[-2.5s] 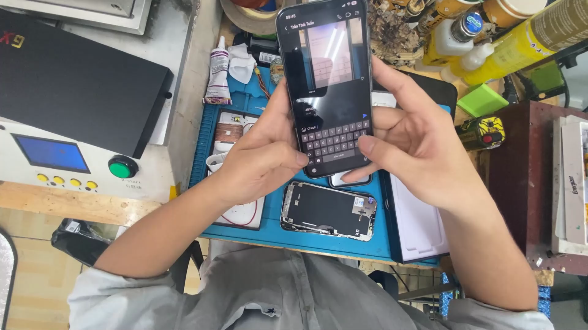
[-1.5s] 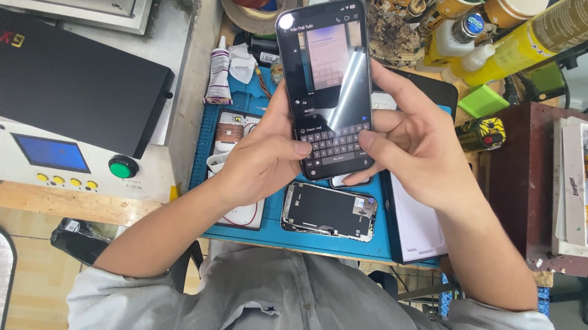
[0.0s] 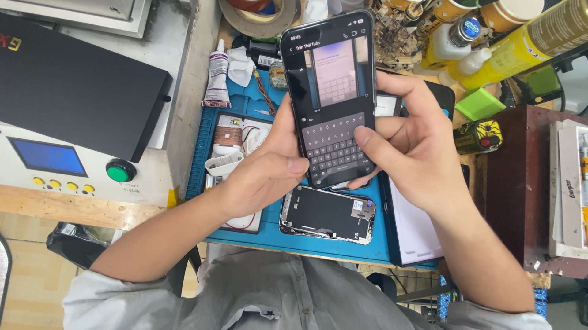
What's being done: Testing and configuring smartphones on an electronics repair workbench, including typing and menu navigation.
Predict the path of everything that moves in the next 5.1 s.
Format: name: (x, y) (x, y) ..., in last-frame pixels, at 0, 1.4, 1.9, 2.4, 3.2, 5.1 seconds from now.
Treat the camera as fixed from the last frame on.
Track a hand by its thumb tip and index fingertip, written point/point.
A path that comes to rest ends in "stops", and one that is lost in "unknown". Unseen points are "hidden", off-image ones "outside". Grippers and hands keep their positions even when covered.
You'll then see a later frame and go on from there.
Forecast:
black smartphone with dark chat screen: (331, 99) (326, 97) (330, 103) (320, 100) (320, 100) (311, 95)
left hand: (308, 159)/(320, 80) (304, 142)/(318, 74) (304, 137)/(324, 78) (287, 114)/(317, 68) (286, 113)/(314, 72) (273, 95)/(307, 65)
right hand: (361, 133)/(371, 84) (371, 123)/(363, 75) (383, 117)/(377, 98) (340, 191)/(353, 177) (355, 187)/(364, 149) unknown

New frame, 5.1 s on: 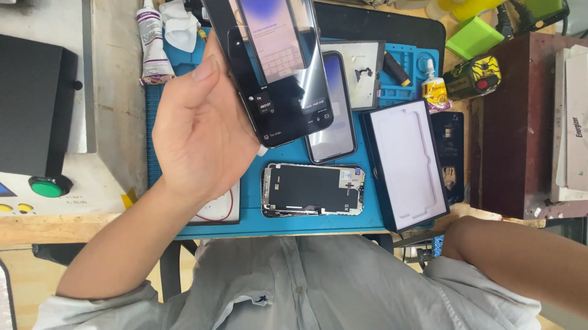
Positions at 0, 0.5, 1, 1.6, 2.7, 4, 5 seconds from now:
black smartphone with dark chat screen: (268, 57) (271, 66) (263, 62) (256, 54) hidden hidden hidden
left hand: (213, 64)/(258, 12) (209, 78)/(257, 13) (200, 65)/(252, 9) (190, 65)/(244, 17) unknown

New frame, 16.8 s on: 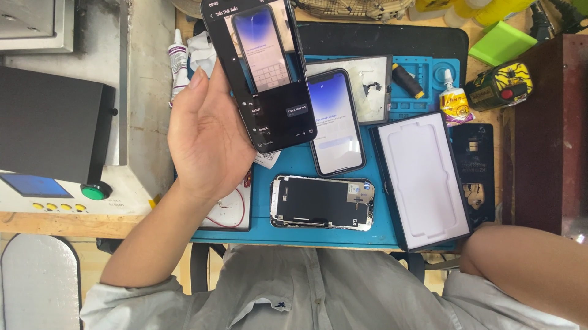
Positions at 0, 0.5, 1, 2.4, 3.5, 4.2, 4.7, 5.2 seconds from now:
black smartphone with dark chat screen: (259, 69) (225, 74) (237, 75) (242, 81) (251, 73) (241, 82) stops
left hand: (203, 72)/(257, 31) (167, 65)/(212, 29) (174, 71)/(203, 25) (179, 74)/(211, 35) (191, 73)/(226, 32) (182, 75)/(209, 37) (182, 70)/(209, 33) (180, 69)/(212, 31)

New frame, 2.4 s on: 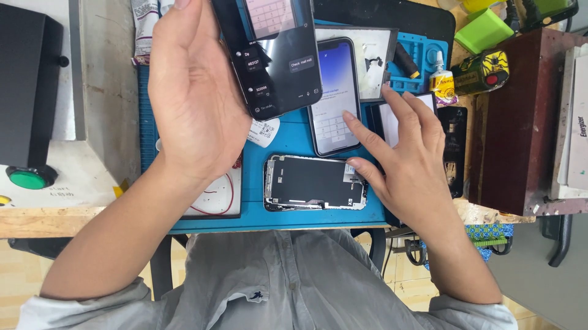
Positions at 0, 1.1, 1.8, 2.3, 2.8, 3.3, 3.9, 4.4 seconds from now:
left hand: (186, 11)/outside (193, 14)/outside (192, 13)/outside (195, 4)/outside (195, 2)/outside outside outside outside
right hand: (349, 158)/(347, 115) (351, 165)/(351, 118) (341, 183)/(338, 140) (352, 175)/(354, 128) (355, 167)/(361, 118) (363, 168)/(372, 116) (365, 165)/(376, 111) (367, 154)/(382, 97)

